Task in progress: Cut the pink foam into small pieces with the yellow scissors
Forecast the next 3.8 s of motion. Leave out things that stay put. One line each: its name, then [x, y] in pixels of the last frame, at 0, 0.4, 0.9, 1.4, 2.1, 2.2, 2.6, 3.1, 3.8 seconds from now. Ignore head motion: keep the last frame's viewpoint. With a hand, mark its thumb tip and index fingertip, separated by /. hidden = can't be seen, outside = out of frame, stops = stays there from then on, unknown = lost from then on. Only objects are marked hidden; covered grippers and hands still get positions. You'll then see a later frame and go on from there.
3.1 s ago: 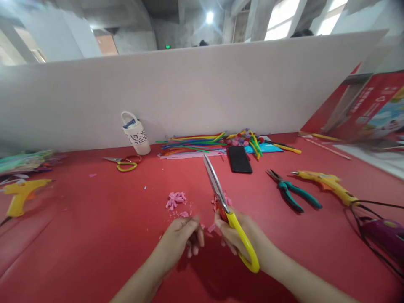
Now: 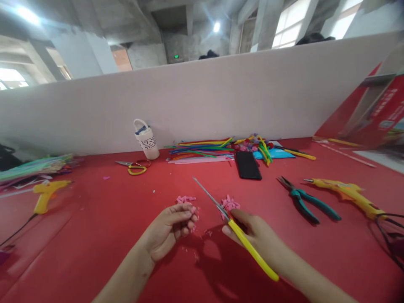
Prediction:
large scissors with yellow and red handles: [230, 221] [237, 226] [235, 226] [242, 218] [221, 236] [221, 235] [218, 236] [226, 213] [227, 235]
small pink foam piece: [193, 210] [212, 228] [220, 236] hidden hidden hidden [213, 238] [198, 218] [186, 208]
left hand: [192, 215]/[192, 210] [208, 229]/[207, 228] [218, 235]/[221, 245] [202, 230]/[212, 228] [212, 243]/[221, 245] [211, 243]/[221, 245] [212, 242]/[216, 244] [202, 223]/[199, 222] [190, 213]/[188, 211]
right hand: [223, 229]/[233, 233] [222, 232]/[224, 233] [222, 235]/[225, 240] [231, 223]/[235, 229] [223, 242]/[229, 243] [223, 243]/[228, 244] [220, 242]/[226, 244] [225, 221]/[230, 218] [228, 246]/[234, 240]

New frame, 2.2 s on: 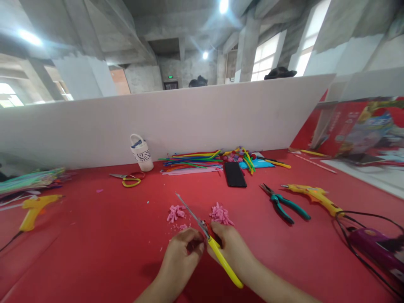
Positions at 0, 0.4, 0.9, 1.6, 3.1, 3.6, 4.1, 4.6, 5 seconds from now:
large scissors with yellow and red handles: [210, 239] [207, 240] [213, 217] [216, 239] [213, 242] [213, 242] [216, 244] [223, 225] [219, 234]
small pink foam piece: hidden [203, 242] [189, 223] [178, 214] [176, 215] [175, 214] [178, 216] [210, 246] [210, 246]
left hand: [201, 247]/[209, 247] [202, 246]/[206, 246] [193, 227]/[190, 227] [182, 219]/[180, 217] [179, 220]/[178, 216] [179, 218]/[178, 216] [183, 220]/[184, 219] [212, 251]/[213, 251] [211, 250]/[211, 251]
right hand: [212, 246]/[215, 246] [209, 245]/[214, 246] [212, 224]/[217, 222] [217, 249]/[222, 243] [212, 252]/[222, 249] [211, 252]/[223, 250] [212, 248]/[223, 251] [210, 238]/[215, 247] [212, 244]/[218, 246]

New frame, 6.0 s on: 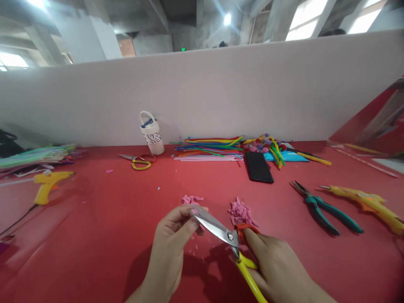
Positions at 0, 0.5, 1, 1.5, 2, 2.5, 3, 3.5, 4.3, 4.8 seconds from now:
large scissors with yellow and red handles: [235, 244] [235, 244] [235, 243] [255, 233] [251, 242] [232, 240] [233, 241] [233, 242] [255, 231] [249, 237]
small pink foam piece: [194, 212] [193, 212] [192, 211] [237, 256] [232, 245] [192, 211] [191, 211] [191, 210] [230, 244] [236, 251]
left hand: [198, 217]/[201, 214] [198, 218]/[201, 212] [197, 218]/[199, 214] [241, 260]/[243, 265] [235, 248]/[231, 250] [196, 215]/[198, 212] [196, 215]/[200, 212] [195, 217]/[198, 212] [233, 248]/[236, 254] [241, 257]/[235, 256]
right hand: [241, 256]/[247, 254] [241, 257]/[248, 256] [241, 254]/[251, 257] [237, 246]/[238, 252] [237, 248]/[251, 255] [233, 255]/[241, 244] [237, 251]/[244, 248] [240, 251]/[247, 251] [236, 241]/[239, 247] [235, 244]/[246, 252]

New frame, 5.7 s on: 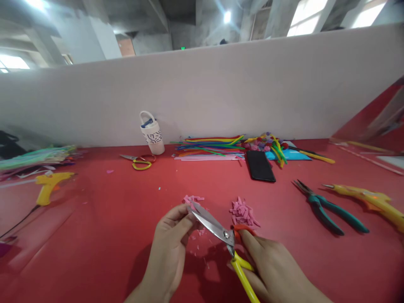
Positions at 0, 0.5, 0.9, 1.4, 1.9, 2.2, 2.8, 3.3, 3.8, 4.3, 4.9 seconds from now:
large scissors with yellow and red handles: [230, 242] [231, 242] [230, 242] [231, 242] [233, 241] [233, 241] [233, 240] [234, 240] [245, 238] [257, 232] [251, 234]
small pink foam piece: [190, 210] [190, 210] [190, 210] [190, 210] [192, 211] [189, 210] [189, 210] [194, 216] [233, 251] [235, 251] [226, 238]
left hand: [195, 213]/[198, 209] [195, 214]/[198, 211] [195, 215]/[197, 211] [195, 215]/[197, 209] [196, 214]/[200, 212] [194, 215]/[195, 214] [193, 215]/[196, 212] [200, 221]/[199, 222] [227, 259]/[237, 264] [231, 255]/[234, 261] [231, 243]/[223, 245]
right hand: [233, 259]/[240, 253] [235, 258]/[241, 252] [237, 258]/[242, 256] [238, 258]/[244, 257] [237, 256]/[244, 252] [240, 256]/[245, 252] [239, 256]/[245, 252] [237, 254]/[244, 252] [240, 255]/[244, 254] [239, 244]/[242, 249] [237, 244]/[243, 248]

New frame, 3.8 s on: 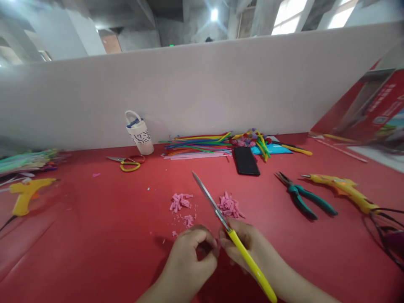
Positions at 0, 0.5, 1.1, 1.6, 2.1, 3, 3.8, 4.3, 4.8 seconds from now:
large scissors with yellow and red handles: [229, 231] [239, 224] [234, 226] [219, 235] [214, 237] [224, 237] [245, 218] [235, 229] [245, 192]
small pink foam piece: [218, 243] [219, 243] [210, 232] [179, 204] [175, 205] [180, 207] [215, 238] [218, 244] hidden
left hand: [212, 251]/[221, 256] [215, 248]/[218, 253] [214, 237]/[207, 239] [182, 211]/[181, 212] [177, 210]/[180, 210] [181, 213]/[182, 215] [216, 243]/[213, 247] [217, 240]/[222, 251] [192, 216]/[195, 222]
right hand: [224, 247]/[228, 245] [222, 236]/[226, 241] [222, 237]/[227, 240] [220, 246]/[228, 244] [214, 252]/[219, 242] [216, 246]/[225, 251] [225, 226]/[235, 235] [222, 242]/[224, 244] [241, 204]/[244, 207]

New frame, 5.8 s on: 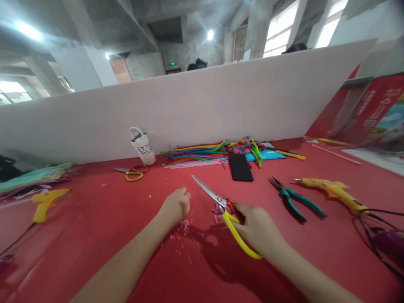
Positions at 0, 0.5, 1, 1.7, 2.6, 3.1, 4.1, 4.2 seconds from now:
large scissors with yellow and red handles: [225, 211] [228, 209] [222, 225] [225, 225] [216, 240] [219, 240] hidden hidden
small pink foam piece: hidden [188, 202] [186, 210] [184, 207] [175, 212] [175, 211] [182, 213] [182, 213]
left hand: [189, 203]/[191, 205] [187, 202]/[189, 200] [188, 214]/[187, 212] [185, 214]/[184, 211] [178, 216]/[177, 213] [178, 217]/[175, 216] [179, 215]/[182, 214] [179, 215]/[183, 216]
right hand: [227, 213]/[236, 220] [220, 216]/[230, 226] [217, 231]/[225, 234] [220, 234]/[232, 234] [219, 253]/[226, 246] [217, 249]/[223, 249] unknown

